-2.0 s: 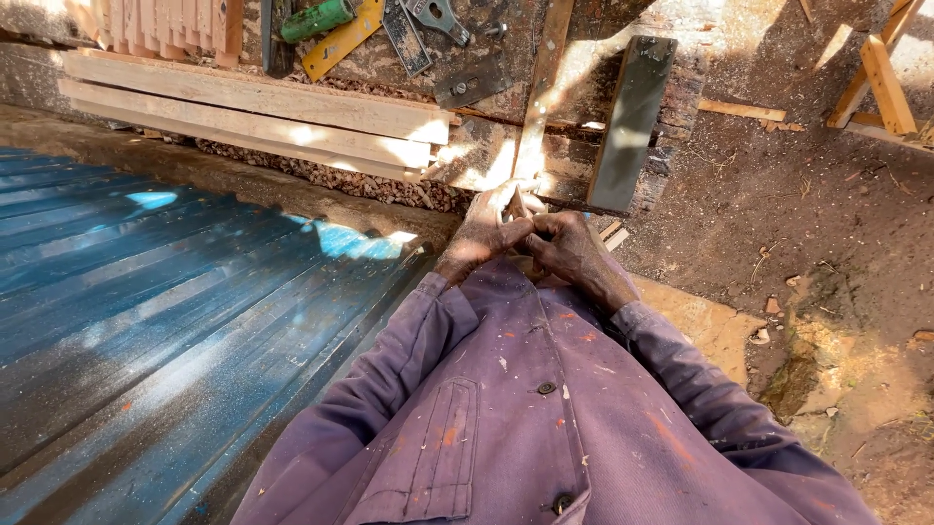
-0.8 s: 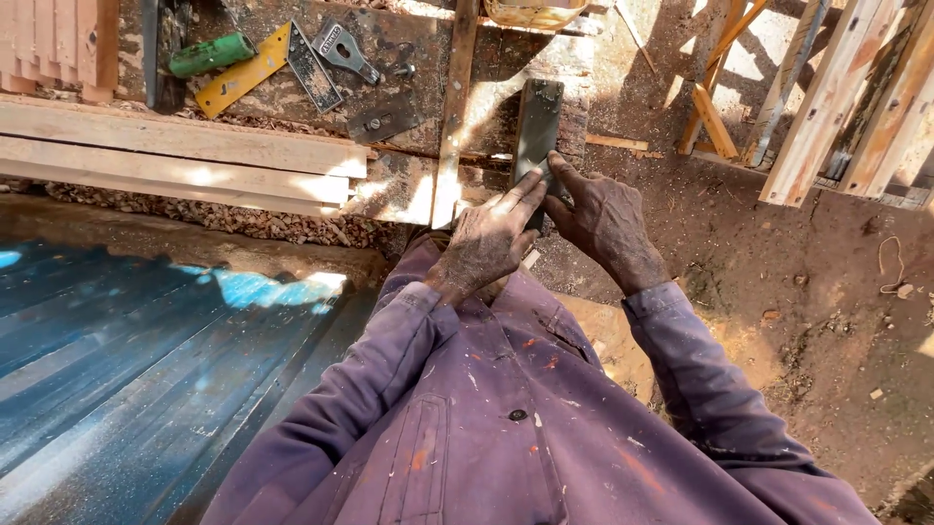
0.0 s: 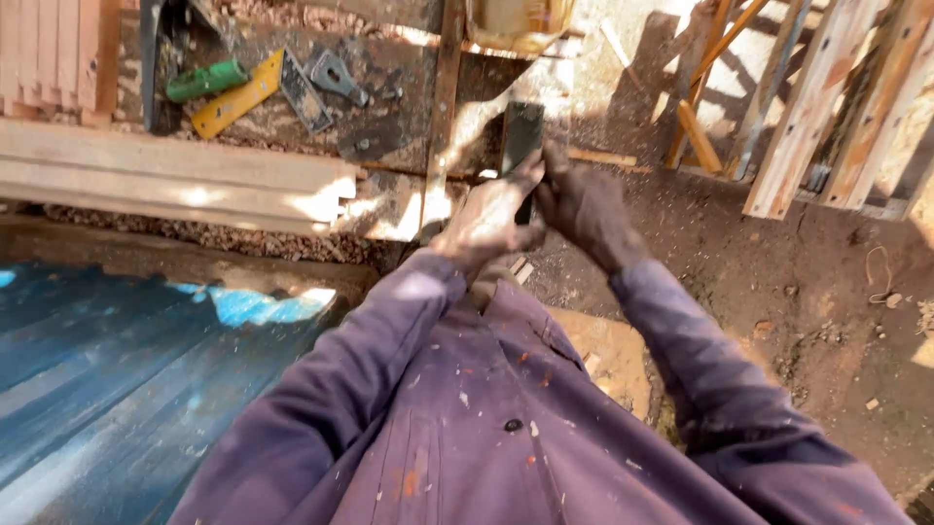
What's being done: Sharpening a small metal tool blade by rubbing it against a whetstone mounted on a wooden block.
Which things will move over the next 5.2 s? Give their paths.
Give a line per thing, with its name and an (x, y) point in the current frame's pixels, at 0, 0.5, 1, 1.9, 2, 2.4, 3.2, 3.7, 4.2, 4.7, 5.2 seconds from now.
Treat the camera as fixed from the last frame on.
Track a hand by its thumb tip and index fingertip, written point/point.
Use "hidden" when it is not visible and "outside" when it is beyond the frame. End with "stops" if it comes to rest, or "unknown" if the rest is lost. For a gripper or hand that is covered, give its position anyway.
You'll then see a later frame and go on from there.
flat slotted metal plane blade: (536, 178) (524, 211) (511, 220) (535, 176) (533, 158) (534, 154) (532, 148) (526, 159) (518, 197) (509, 212) (529, 196)
left hand: (550, 239)/(544, 165) (541, 271)/(533, 186) (527, 291)/(519, 203) (536, 258)/(533, 175) (546, 232)/(542, 147) (545, 232)/(548, 141) (551, 231)/(544, 136) (537, 240)/(532, 154) (524, 264)/(523, 183) (525, 276)/(522, 191) (540, 267)/(534, 183)
right hand: (537, 190)/(541, 156) (523, 217)/(524, 179) (516, 226)/(519, 186) (529, 197)/(529, 167) (536, 177)/(541, 137) (537, 168)/(543, 137) (534, 171)/(537, 134) (522, 178)/(526, 140) (520, 203)/(521, 167) (515, 220)/(517, 180) (521, 209)/(530, 172)

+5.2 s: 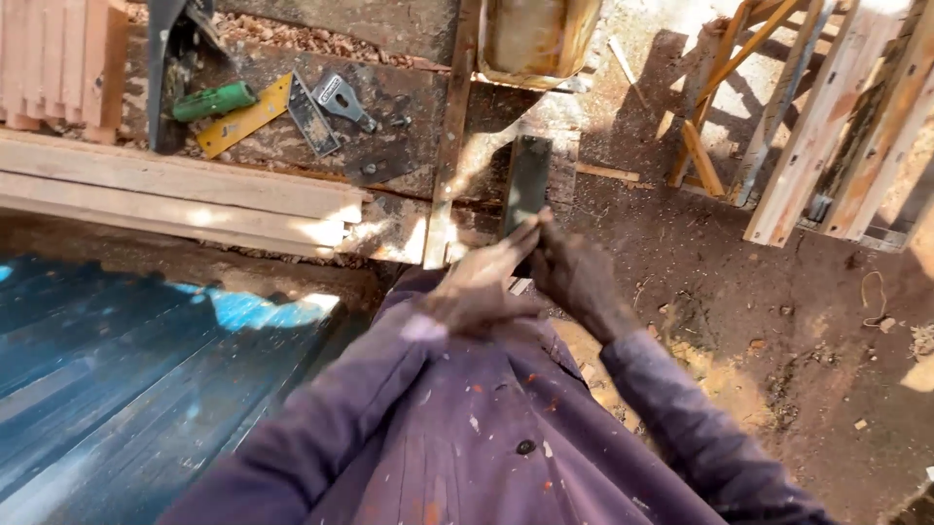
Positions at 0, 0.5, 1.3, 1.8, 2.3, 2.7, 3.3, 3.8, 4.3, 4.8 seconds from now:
flat slotted metal plane blade: (534, 242) (542, 217) (523, 247) (539, 215) (539, 203) (548, 215) (533, 27) (571, 59) (530, 215) (512, 267)
left hand: (544, 314)/(540, 229) (557, 288)/(548, 206) (536, 317)/(526, 233) (541, 292)/(548, 214) (554, 284)/(550, 194) (550, 283)/(552, 201) (487, 252)/(473, 213) (460, 224)/(452, 186) (514, 260)/(528, 227) (510, 310)/(528, 255)
right hand: (526, 254)/(536, 217) (541, 227)/(546, 200) (517, 259)/(523, 216) (535, 238)/(540, 200) (542, 222)/(548, 184) (545, 224)/(549, 200) (538, 24)/(558, 24) (575, 79)/(580, 56) (529, 235)/(536, 199) (519, 279)/(523, 240)

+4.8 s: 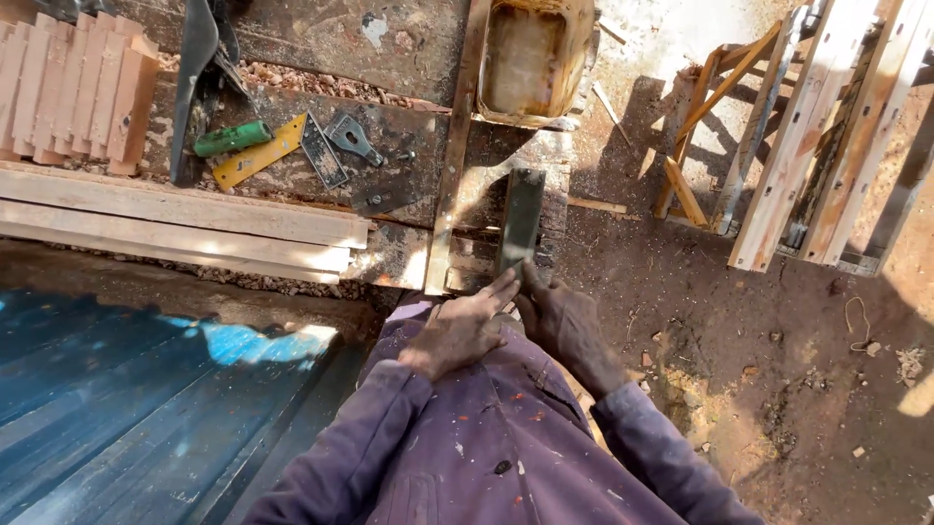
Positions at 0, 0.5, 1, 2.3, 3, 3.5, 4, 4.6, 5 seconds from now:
flat slotted metal plane blade: (517, 286) (520, 284) (530, 266) (525, 277) (534, 269) (525, 281) (521, 291) (535, 246) (531, 262)
left hand: (516, 327)/(532, 274) (519, 335)/(531, 271) (534, 321)/(541, 253) (534, 345)/(530, 267) (544, 331)/(539, 253) (544, 346)/(531, 260) (536, 359)/(530, 265) (534, 318)/(537, 244) (534, 327)/(533, 252)
right hand: (523, 297)/(527, 262) (525, 288)/(527, 254) (534, 272)/(538, 237) (523, 288)/(526, 253) (534, 273)/(537, 237) (522, 284)/(526, 251) (523, 288)/(527, 252) (535, 255)/(539, 227) (532, 268)/(539, 235)

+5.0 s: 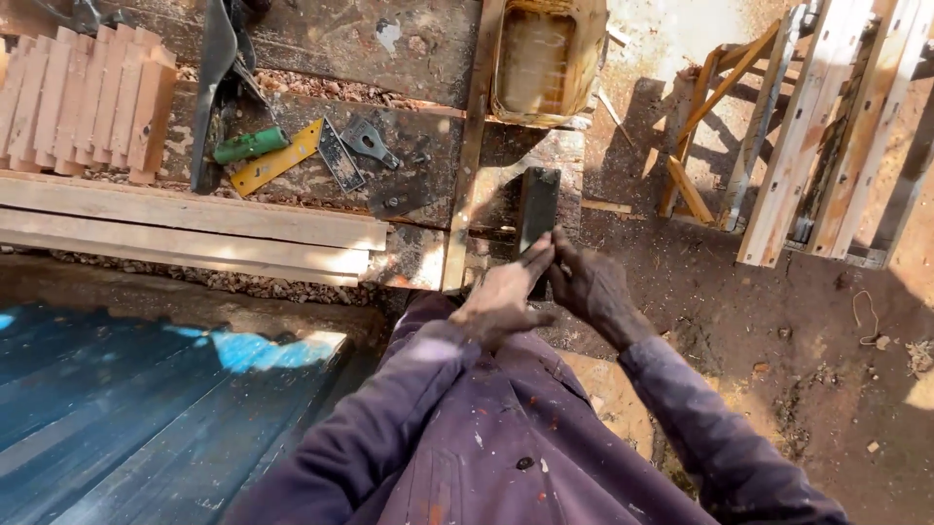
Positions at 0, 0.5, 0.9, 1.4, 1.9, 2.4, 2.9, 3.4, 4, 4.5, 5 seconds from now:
flat slotted metal plane blade: (549, 258) (551, 233) (547, 263) (551, 238) (556, 229) (558, 227) (555, 231) (557, 245) (548, 270) (554, 264) (636, 229)
left hand: (556, 322)/(551, 249) (549, 300)/(553, 239) (554, 321)/(553, 250) (553, 307)/(557, 235) (567, 299)/(566, 222) (563, 293)/(569, 217) (565, 304)/(559, 226) (572, 314)/(562, 236) (561, 337)/(557, 259) (565, 335)/(559, 245) (573, 249)/(558, 190)
right hand: (550, 264)/(555, 231) (554, 250)/(557, 221) (548, 272)/(552, 235) (554, 251)/(554, 217) (557, 245)/(562, 211) (557, 239)/(561, 206) (555, 246)/(559, 210) (559, 256)/(562, 220) (552, 278)/(554, 242) (551, 269)/(552, 233) (620, 243)/(640, 194)

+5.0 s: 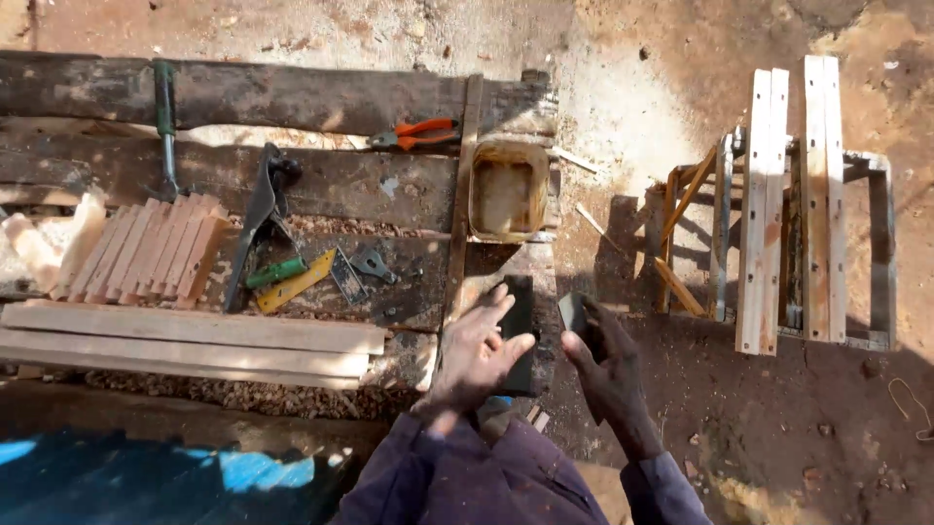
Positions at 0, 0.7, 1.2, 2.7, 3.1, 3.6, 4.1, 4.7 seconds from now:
flat slotted metal plane blade: (578, 321) (557, 410) (548, 411) (527, 352) (526, 370) (531, 368) (528, 356) (529, 327)
left hand: (528, 340)/(513, 294) (553, 392)/(556, 372) (541, 390)/(544, 379) (530, 408)/(530, 348) (526, 427)/(525, 361) (534, 429)/(530, 356) (537, 417)/(528, 350) (536, 385)/(533, 318)
right hand: (565, 333)/(579, 293) (578, 418)/(529, 393) (560, 423)/(524, 398) (530, 360)/(531, 332) (525, 376)/(529, 348) (527, 372)/(530, 347) (529, 362)/(529, 334) (533, 336)/(531, 310)

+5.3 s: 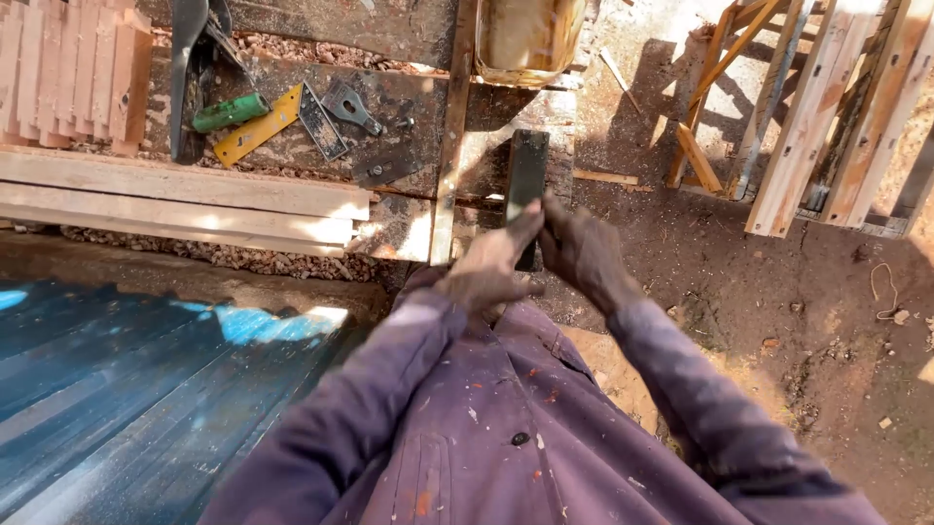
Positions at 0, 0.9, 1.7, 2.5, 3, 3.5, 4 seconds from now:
flat slotted metal plane blade: (539, 225) (542, 197) (542, 222) (531, 260) (602, 181) (561, 254) (551, 231)
left hand: (550, 293)/(545, 212) (562, 277)/(551, 195) (560, 291)/(549, 216) (549, 318)/(537, 239) (534, 206)/(524, 141) (518, 256)/(515, 230) (529, 276)/(542, 241)
right hand: (541, 228)/(540, 195) (545, 211)/(546, 179) (542, 231)/(543, 196) (533, 259)/(534, 224) (579, 196)/(606, 147) (563, 236)/(563, 260) (544, 217)/(544, 217)

